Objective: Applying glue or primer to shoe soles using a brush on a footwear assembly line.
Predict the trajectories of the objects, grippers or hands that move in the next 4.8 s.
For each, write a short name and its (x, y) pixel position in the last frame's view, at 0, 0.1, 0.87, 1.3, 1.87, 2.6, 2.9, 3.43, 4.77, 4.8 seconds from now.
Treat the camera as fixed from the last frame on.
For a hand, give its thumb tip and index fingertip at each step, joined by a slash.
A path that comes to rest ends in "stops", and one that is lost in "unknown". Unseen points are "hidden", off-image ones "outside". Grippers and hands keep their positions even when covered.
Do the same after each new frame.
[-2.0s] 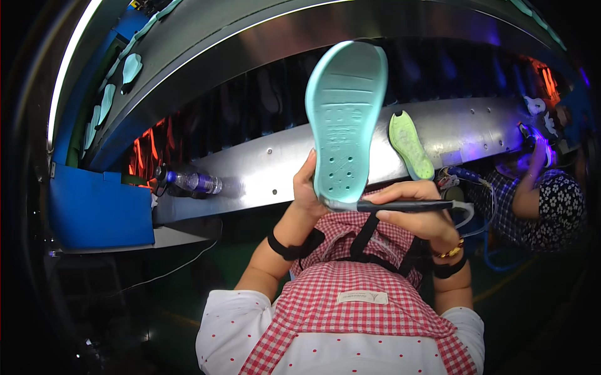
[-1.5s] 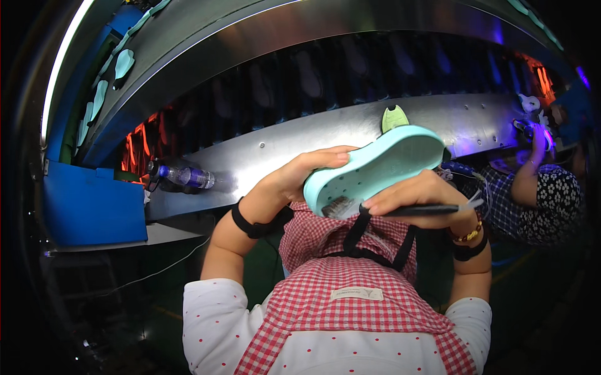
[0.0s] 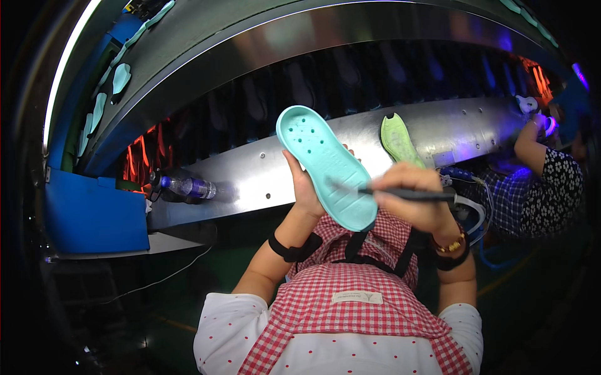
black-handled glue brush with hose: (394, 192) (376, 190) (394, 188) (387, 184) (385, 214) (414, 212) (421, 199) (400, 161) (410, 165) (411, 164)
turquoise shoe sole: (328, 169) (330, 167) (312, 138) (338, 120) (339, 105) (370, 180) (355, 173) (358, 156) (144, 56) (144, 56)
left hand: (282, 151)/(333, 134) (285, 149)/(336, 131) (266, 130)/(313, 108) (296, 138)/(340, 119) (300, 125)/(338, 111) (351, 163)/(364, 171) (339, 161)/(351, 168) (337, 156)/(355, 155) (178, 8)/(187, 13) outside/(204, 2)
right hand: (377, 203)/(372, 192) (365, 202)/(360, 188) (390, 202)/(383, 188) (376, 194)/(370, 181) (381, 220)/(374, 205) (410, 214)/(395, 213) (413, 207)/(401, 199) (393, 162)/(389, 153) (437, 162)/(418, 157) (437, 162)/(418, 157)

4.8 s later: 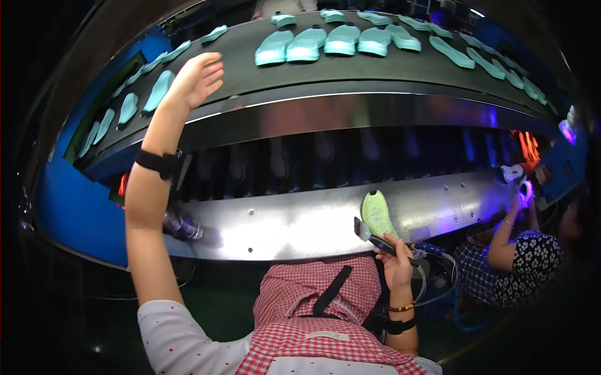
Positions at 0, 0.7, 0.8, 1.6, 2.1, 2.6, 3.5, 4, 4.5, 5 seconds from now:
black-handled glue brush with hose: (378, 241) (393, 247) (395, 245) (405, 235) (364, 234) (348, 269) (359, 269) (352, 258) (370, 259) (363, 259)
turquoise shoe sole: (273, 48) (302, 29) (318, 29) (286, 123) (328, 245) (315, 228) (296, 214) (306, 214) (303, 210) (291, 210)
left hand: (212, 56)/(216, 57) (332, 52)/(317, 48) (353, 56)/(341, 48) (251, 165)/(267, 156) (295, 219)/(340, 224) (285, 209)/(323, 209) (263, 208)/(303, 192) (275, 207)/(316, 194) (259, 206)/(311, 188) (245, 207)/(300, 187)
right hand: (403, 241)/(386, 234) (409, 245)/(395, 240) (410, 244)/(397, 239) (406, 237)/(405, 229) (361, 235)/(361, 224) (341, 271)/(338, 262) (347, 277)/(342, 266) (343, 267)/(339, 255) (355, 273)/(354, 261) (355, 276)/(351, 262)

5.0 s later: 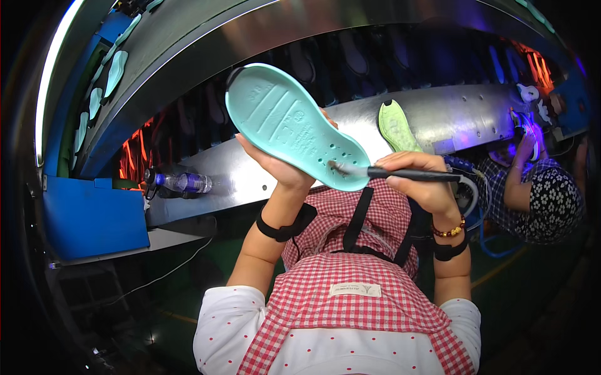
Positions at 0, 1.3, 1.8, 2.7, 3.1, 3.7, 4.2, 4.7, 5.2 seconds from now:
black-handled glue brush with hose: (394, 173) (402, 212) (393, 189) (382, 191) (386, 222) (374, 188) (379, 195) (374, 203) (387, 203)
turquoise shoe sole: (293, 128) (351, 171) (316, 152) (314, 151) (299, 147) (310, 129) (326, 110) (338, 105) (369, 156)
left hand: (236, 138)/(299, 96) (317, 154)/(341, 163) (270, 129)/(332, 118) (258, 139)/(312, 110) (243, 138)/(300, 102) (271, 154)/(317, 121) (281, 141)/(321, 115) (289, 129)/(332, 113) (334, 140)/(359, 146)
right hand: (388, 196)/(382, 179) (401, 221)/(390, 215) (390, 202)/(387, 183) (373, 209)/(365, 193) (383, 225)/(374, 212) (374, 196)/(367, 184) (379, 196)/(371, 183) (372, 216)/(363, 203) (387, 217)/(374, 210)

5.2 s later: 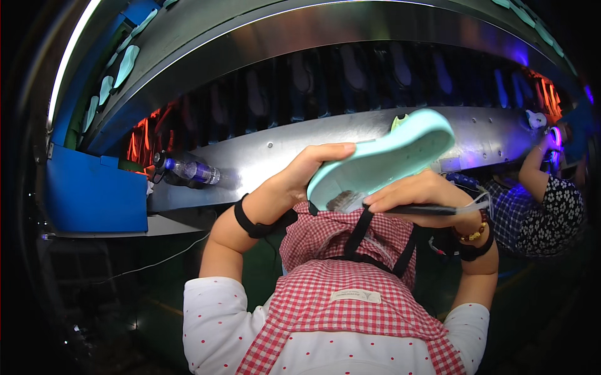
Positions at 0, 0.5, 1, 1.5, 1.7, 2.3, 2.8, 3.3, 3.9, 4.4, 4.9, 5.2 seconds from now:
black-handled glue brush with hose: (394, 207) (414, 196) (416, 145) (392, 168) (408, 172) (433, 162) (429, 165) (434, 155) (406, 156) (379, 171) (395, 190) (411, 182)
turquoise shoe sole: (380, 161) (367, 171) (364, 149) (331, 125) (332, 128) (145, 41) stops
turquoise shoe sole: hidden hidden hidden hidden outside outside outside (279, 24) (365, 162) (354, 153) (358, 163) (344, 142)
left hand: (348, 143)/(370, 152) (347, 153)/(361, 161) (342, 145)/(366, 150) (315, 124)/(334, 121) (314, 127)/(333, 126) (135, 54)/(158, 41) outside (248, 41)/(255, 28) (326, 142)/(375, 141) (321, 135)/(359, 130) (323, 138)/(369, 133) (303, 128)/(357, 117)
right hand: (393, 221)/(382, 213) (415, 209)/(402, 199) (414, 143)/(410, 134) (383, 179)/(386, 158) (398, 178)/(406, 158) (441, 163)/(434, 153) (435, 164)/(428, 156) (435, 160)/(435, 149) (406, 155)/(403, 145) (375, 175)/(374, 163) (387, 193)/(381, 181) (397, 187)/(393, 173)

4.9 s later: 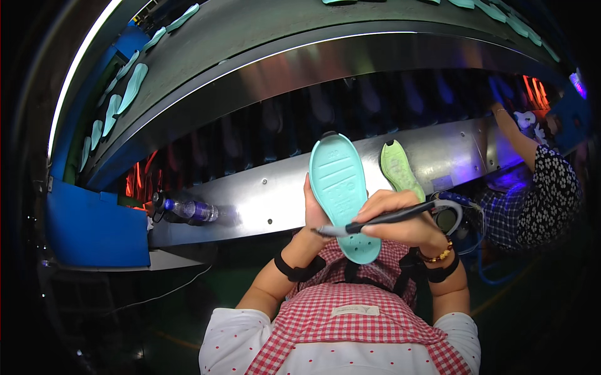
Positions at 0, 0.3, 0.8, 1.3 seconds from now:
black-handled glue brush with hose: (376, 220) (391, 211) (394, 229) (380, 198)
turquoise shoe sole: (343, 195) (326, 177) (304, 166) (337, 142)
left hand: (307, 175)/(350, 165) (286, 167)/(337, 152) (254, 168)/(310, 137) (291, 165)/(336, 147)
right hand: (368, 224)/(362, 213) (378, 217)/(372, 205) (385, 235)/(377, 224) (381, 204)/(373, 195)

